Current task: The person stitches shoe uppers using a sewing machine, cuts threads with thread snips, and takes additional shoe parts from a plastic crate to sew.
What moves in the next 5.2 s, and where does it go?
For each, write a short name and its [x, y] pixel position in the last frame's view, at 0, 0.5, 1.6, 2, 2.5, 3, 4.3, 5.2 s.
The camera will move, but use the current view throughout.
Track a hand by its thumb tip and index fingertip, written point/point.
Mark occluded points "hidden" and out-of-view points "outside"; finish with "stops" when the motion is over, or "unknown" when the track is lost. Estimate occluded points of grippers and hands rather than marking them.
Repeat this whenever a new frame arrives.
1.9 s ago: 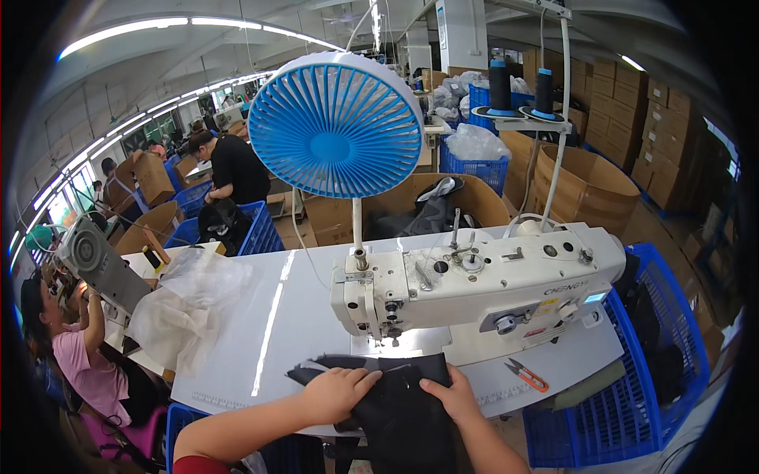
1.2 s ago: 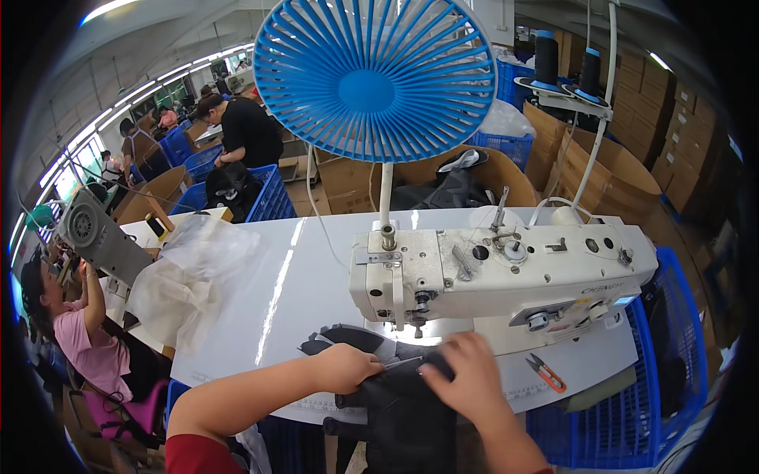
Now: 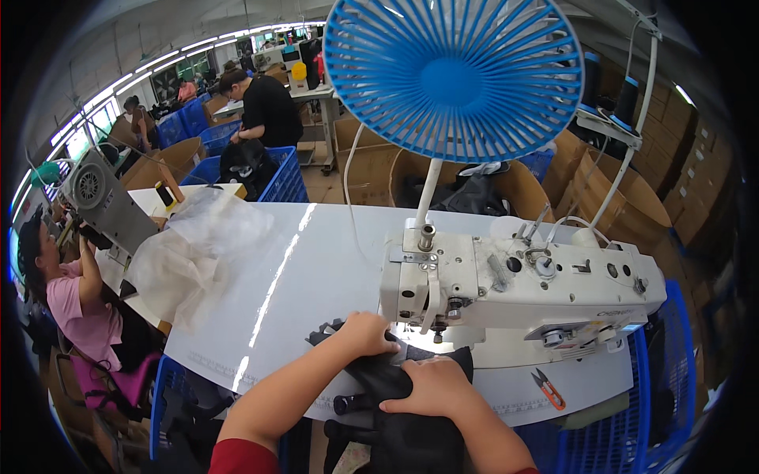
black shoe upper with gray lining: [406, 401] [405, 403] [410, 391] [411, 390] [409, 390] [408, 389] [405, 383] [405, 383]
left hand: [395, 349]/[384, 332] [397, 353]/[382, 339] [395, 332]/[393, 323] [394, 329]/[398, 320] [398, 326]/[394, 324] [394, 326]/[387, 322] stops
right hand: [386, 408]/[416, 381] [387, 406]/[416, 377] [401, 389]/[428, 355] [401, 387]/[425, 345] [397, 384]/[420, 346] [394, 384]/[417, 349] [395, 384]/[416, 345] [392, 383]/[412, 343]

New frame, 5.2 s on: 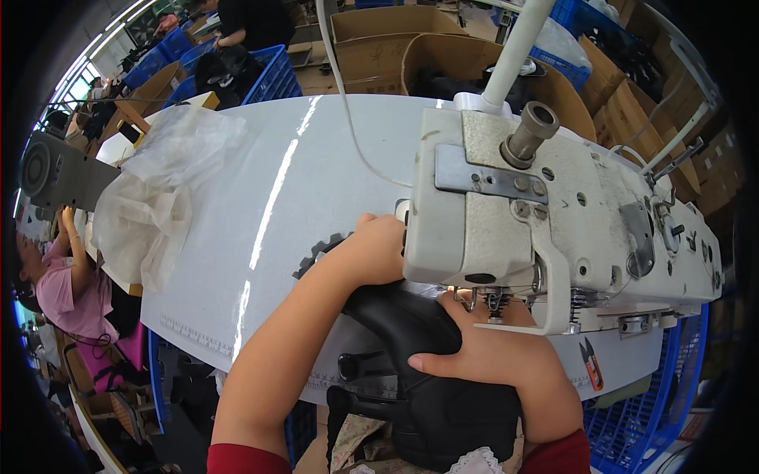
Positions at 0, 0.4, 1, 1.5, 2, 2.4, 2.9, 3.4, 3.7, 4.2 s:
black shoe upper with gray lining: [427, 353] [434, 372] [441, 367] [442, 372] [436, 360] [440, 359] [439, 360] [436, 352] [431, 358] [414, 419]
left hand: [410, 260]/[410, 254] [382, 297]/[408, 266] [378, 328]/[429, 305] [372, 327]/[414, 312] [372, 308]/[414, 295] [373, 303]/[419, 288] [368, 303]/[414, 289] [367, 295]/[416, 279] [366, 309]/[423, 289] [356, 400]/[410, 390]
right hand: [412, 370]/[439, 294] [415, 354]/[441, 276] [443, 371]/[469, 309] [444, 365]/[464, 308] [443, 355]/[457, 299] [446, 349]/[452, 281] [446, 346]/[458, 278] [445, 341]/[451, 282] [436, 350]/[457, 292] [471, 445]/[488, 411]

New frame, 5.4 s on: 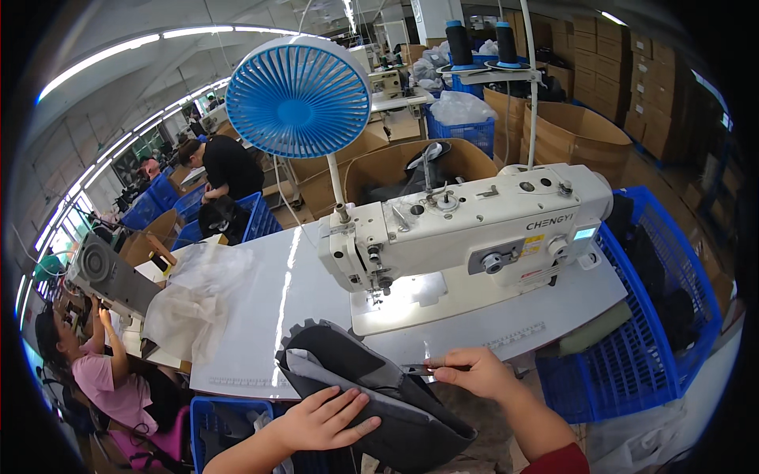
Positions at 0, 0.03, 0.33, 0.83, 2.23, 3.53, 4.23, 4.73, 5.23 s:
black shoe upper with gray lining: [374, 397] [374, 397] [375, 398] [361, 395] [376, 187] stops
orange thread snips: [436, 369] [436, 369] [435, 371] [448, 339] [459, 333] [466, 336] [466, 336] [454, 334] [461, 334]
left hand: [351, 422]/[374, 419] [351, 423]/[375, 419] [354, 425]/[381, 418] [336, 422]/[358, 418] [327, 313]/[329, 313] [381, 307]/[379, 306] [376, 320]/[373, 318] [347, 296]/[343, 287] [457, 376]/[462, 350]
right hand: [435, 374]/[427, 362] [434, 374]/[426, 362] [432, 378]/[423, 364] [442, 351]/[437, 342] [455, 341]/[461, 325] [320, 302]/[340, 284] [388, 321]/[381, 313] [458, 341]/[457, 330] [635, 274]/[641, 283]

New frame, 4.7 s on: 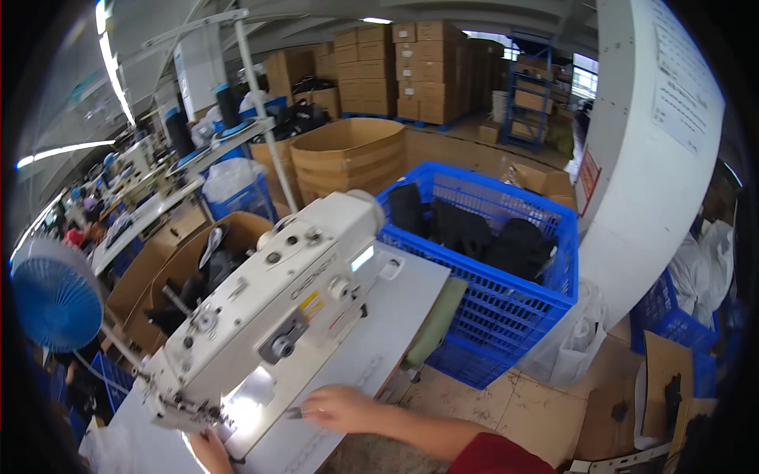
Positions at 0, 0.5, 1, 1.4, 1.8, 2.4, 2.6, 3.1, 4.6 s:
black shoe upper with gray lining: [460, 230] [463, 225] [459, 227] [512, 209] [481, 387] [296, 472] outside outside outside
left hand: [209, 427]/[201, 420] [341, 442]/[325, 420] [341, 449]/[327, 423] [349, 439]/[333, 418] [387, 456]/[350, 406] outside/[306, 439] outside/[314, 436] outside outside
right hand: [315, 417]/[307, 407] [451, 244]/[463, 245] [471, 224]/[473, 226] [559, 196]/[553, 193] [553, 278]/[532, 281] [339, 457]/[274, 375] outside/[314, 464] outside outside/[319, 469]

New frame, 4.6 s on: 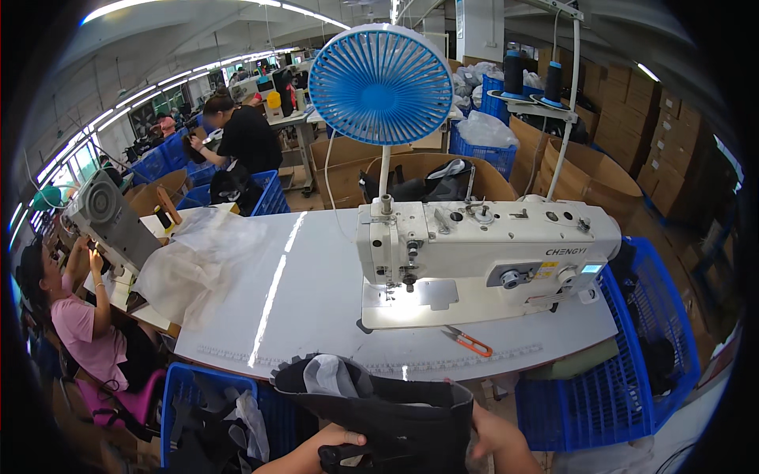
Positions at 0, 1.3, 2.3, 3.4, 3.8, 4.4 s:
black shoe upper with gray lining: [385, 415] [403, 361] [400, 361] [402, 365] stops
left hand: [367, 435]/[386, 406] [354, 355]/[385, 316] [355, 350]/[373, 337] [379, 323]/[358, 316] [377, 327]/[359, 320] [376, 325]/[361, 322]
right hand: [475, 435]/[443, 384] [424, 352]/[433, 328] [389, 345]/[403, 314] [390, 359]/[401, 334] stops

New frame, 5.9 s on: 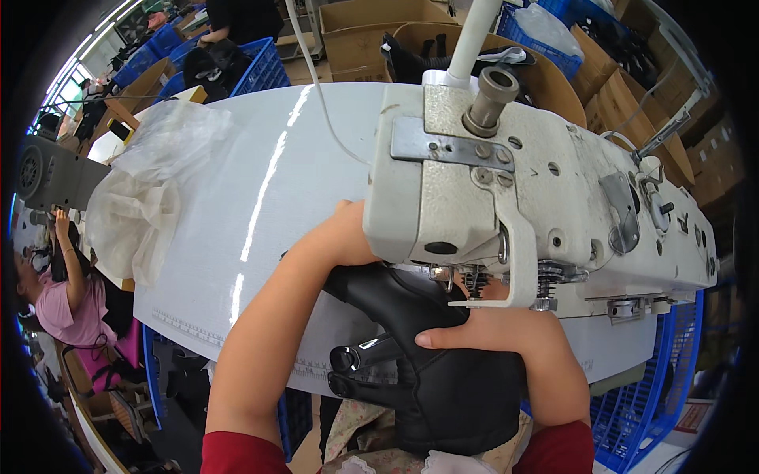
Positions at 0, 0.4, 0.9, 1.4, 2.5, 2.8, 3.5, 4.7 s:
left hand: [395, 253]/[410, 227] [393, 248]/[407, 223] [398, 251]/[411, 221] [400, 250]/[413, 220] [400, 241]/[411, 206] [403, 241]/[412, 205] [398, 256]/[409, 216] [371, 300]/[392, 287]

